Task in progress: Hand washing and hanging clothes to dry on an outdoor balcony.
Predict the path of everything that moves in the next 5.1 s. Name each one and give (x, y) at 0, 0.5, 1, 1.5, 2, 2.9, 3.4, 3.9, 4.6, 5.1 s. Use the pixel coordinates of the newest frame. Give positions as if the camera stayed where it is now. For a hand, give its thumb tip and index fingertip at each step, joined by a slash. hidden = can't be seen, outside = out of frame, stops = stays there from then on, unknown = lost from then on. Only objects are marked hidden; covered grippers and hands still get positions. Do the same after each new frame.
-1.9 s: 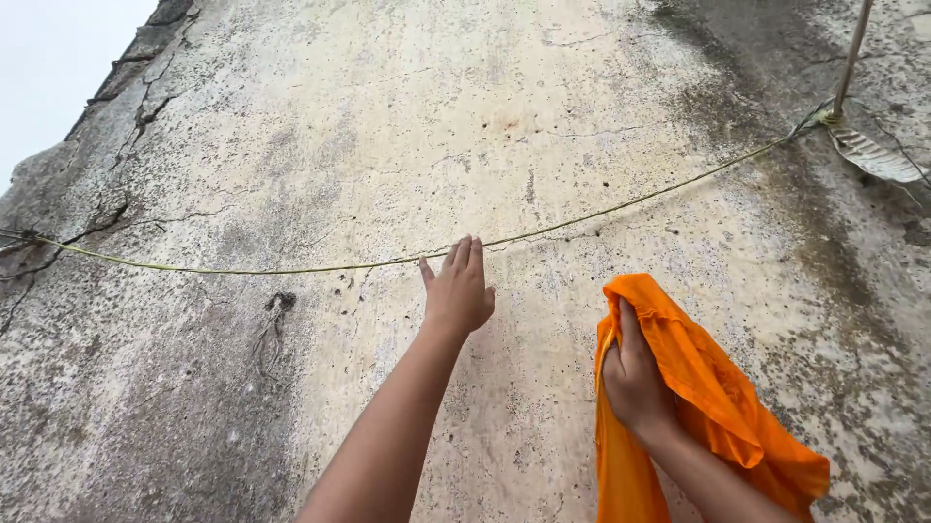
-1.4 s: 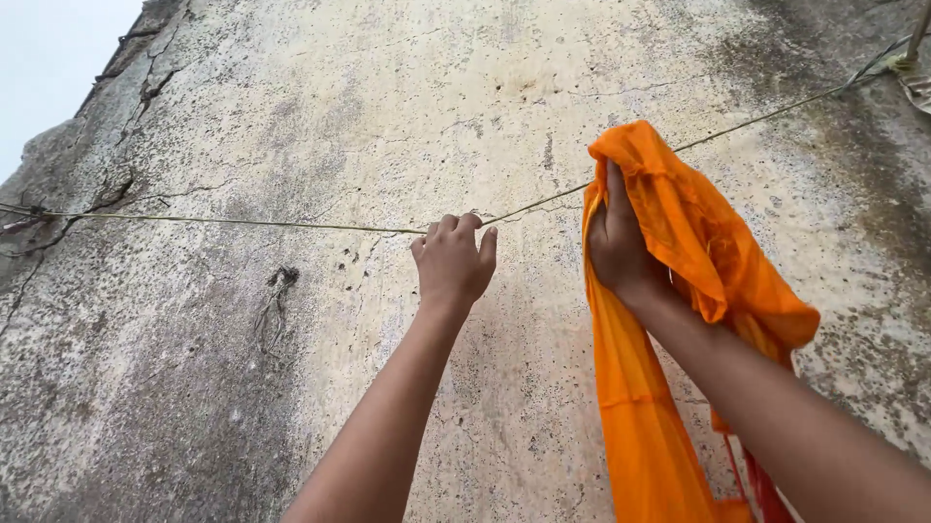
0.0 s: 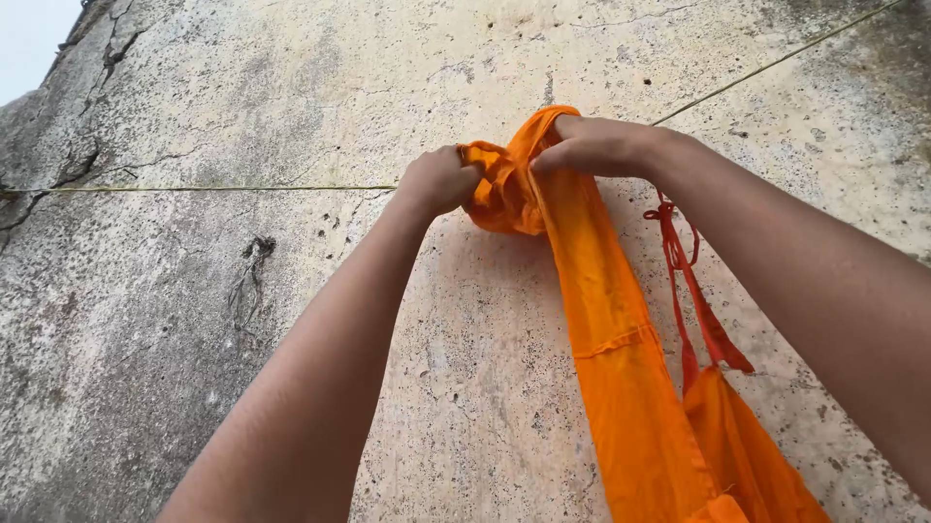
orange blouse: (560, 211) (552, 230) (592, 247) (558, 262) (602, 299) (575, 277) (625, 304) (601, 327) (626, 363) (598, 384)
left hand: (478, 166)/(464, 177) (482, 151)/(477, 188) (493, 171)/(461, 183) (493, 167)/(453, 190) (501, 179)/(468, 216) (496, 172)/(465, 214) (500, 179)/(467, 223) (505, 183)/(473, 220) (515, 174)/(482, 202) (510, 201)/(502, 201)
right hand: (542, 163)/(545, 154) (539, 149)/(556, 153) (530, 151)/(529, 127) (522, 120)/(523, 118) (547, 161)/(553, 155) (548, 105)/(560, 97) (571, 123)/(570, 128) (616, 204)/(630, 181) (734, 410)/(741, 394) (667, 271)/(666, 272)

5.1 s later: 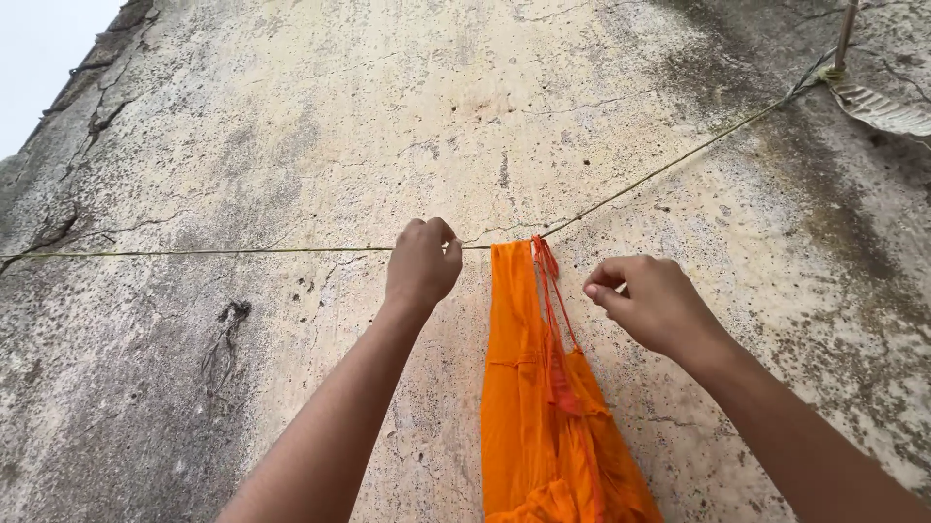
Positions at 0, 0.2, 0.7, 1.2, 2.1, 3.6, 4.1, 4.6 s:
orange blouse: (541, 400) (523, 397) (539, 396) (596, 372) (598, 456) (612, 463) (640, 477) (665, 429)
left hand: (453, 242)/(447, 242) (464, 255)/(464, 262) (483, 259)/(483, 259) (524, 236)/(525, 246) (555, 423)/(527, 379) outside (554, 475)/(530, 450) (416, 451)/(420, 433)
right hand: (588, 292)/(590, 293) (533, 257)/(531, 257) (541, 239)/(532, 234) (556, 203)/(545, 210) (684, 512)/(674, 443) outside/(635, 484) (737, 476)/(723, 481) (787, 418)/(789, 422)

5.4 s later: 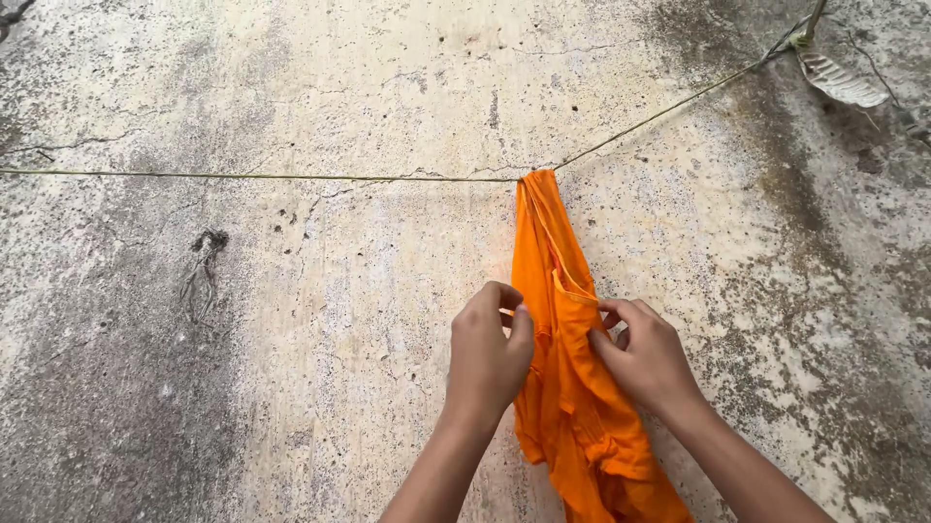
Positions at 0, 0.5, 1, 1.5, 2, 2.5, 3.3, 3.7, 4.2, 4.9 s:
orange blouse: (567, 356) (562, 336) (537, 307) (501, 264) (514, 244) (524, 248) (534, 277) (539, 280) (543, 296) (544, 336)
left hand: (522, 306)/(516, 300) (515, 282)/(517, 262) (517, 244)/(497, 240) (456, 155)/(449, 148) (463, 112)/(463, 109) (462, 117)/(453, 112) (459, 182)/(458, 170) (479, 196)/(469, 185) (463, 240)/(462, 242) (444, 300)/(439, 285)
right hand: (595, 332)/(598, 308) (576, 290)/(586, 272) (573, 238)/(574, 238) (497, 150)/(502, 136) (497, 102)/(493, 102) (513, 119)/(518, 114) (501, 168)/(483, 164) (497, 188)/(492, 167) (516, 220)/(509, 216) (534, 301)/(523, 290)

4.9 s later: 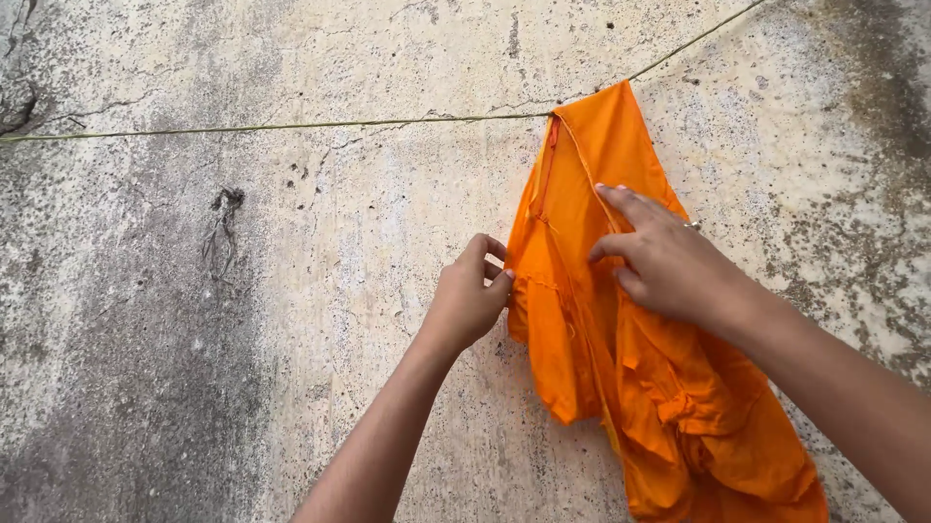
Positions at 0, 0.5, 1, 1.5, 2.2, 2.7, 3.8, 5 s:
orange blouse: (626, 312) (616, 314) (614, 324) (639, 312) (656, 323) (664, 319) (645, 329) (645, 329)
left hand: (507, 273)/(501, 256) (526, 307)/(506, 282) (488, 306)/(498, 280) (502, 329)/(523, 264) (627, 327)/(594, 339) (597, 331)/(581, 332) (621, 324)/(597, 282) (623, 398)/(580, 333)
right hand: (612, 271)/(597, 259) (607, 352)/(612, 330) (625, 371)/(623, 292) (663, 489)/(660, 419) (776, 402)/(781, 376) (839, 405)/(814, 411) (768, 398)/(765, 382) (758, 475)/(744, 398)

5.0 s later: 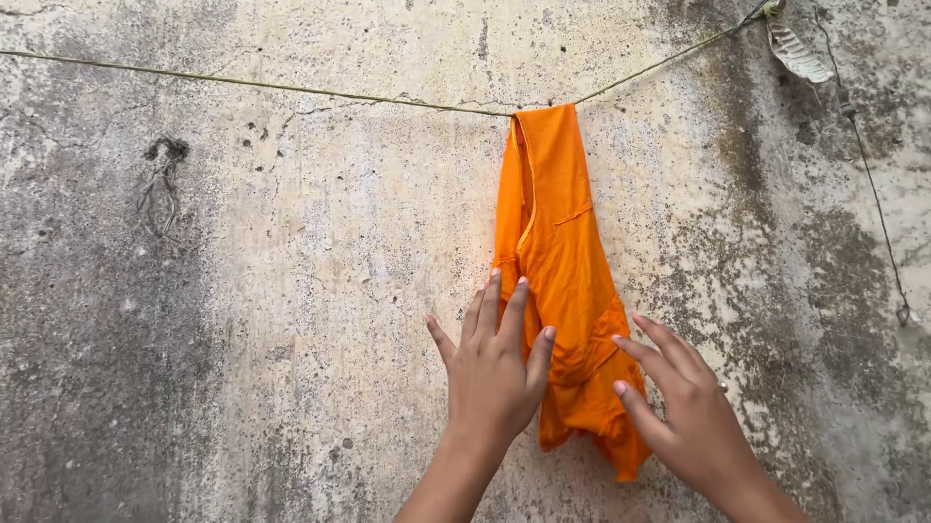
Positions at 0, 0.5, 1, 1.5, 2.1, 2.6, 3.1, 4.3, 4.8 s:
left hand: (544, 330)/(516, 283) (578, 367)/(545, 301) outside unknown
right hand: (619, 387)/(616, 338) (706, 457)/(725, 398) outside unknown

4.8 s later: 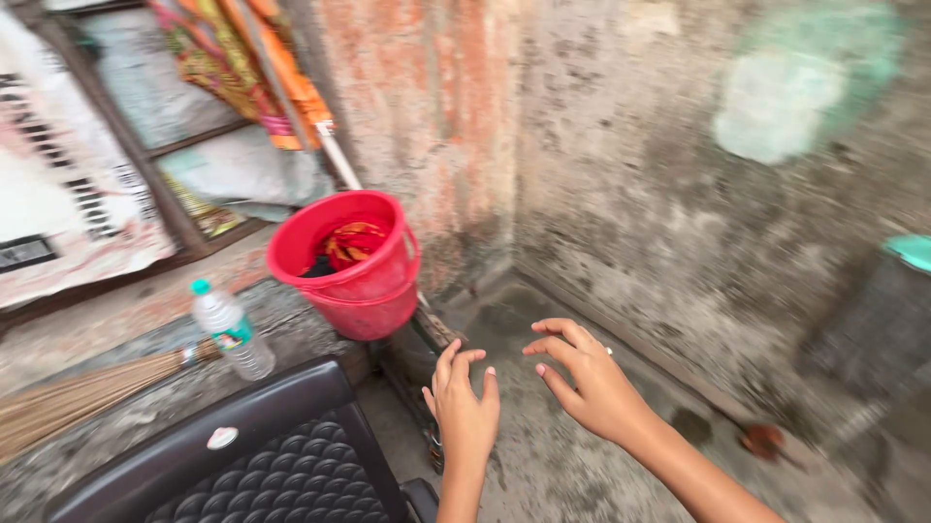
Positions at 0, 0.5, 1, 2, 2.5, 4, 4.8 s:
red cloth with gold pattern: (354, 244) (354, 244) (354, 244) (395, 237) (384, 211) (389, 223) (385, 211)
black garment: (319, 267) (319, 267) (319, 267) (319, 267) (319, 267) (319, 267) (344, 193)
left hand: (491, 374)/(481, 357) (477, 334)/(463, 325) (393, 264)/(380, 257) (340, 247)/(321, 238) (326, 229)/(313, 225) (316, 216)/(309, 231) (343, 215)/(310, 224)
right hand: (540, 368)/(529, 351) (512, 283)/(502, 273) (436, 221)/(428, 215) (375, 241)/(346, 218) (399, 246)/(370, 248) (356, 239)/(338, 236) (336, 186)/(335, 187)

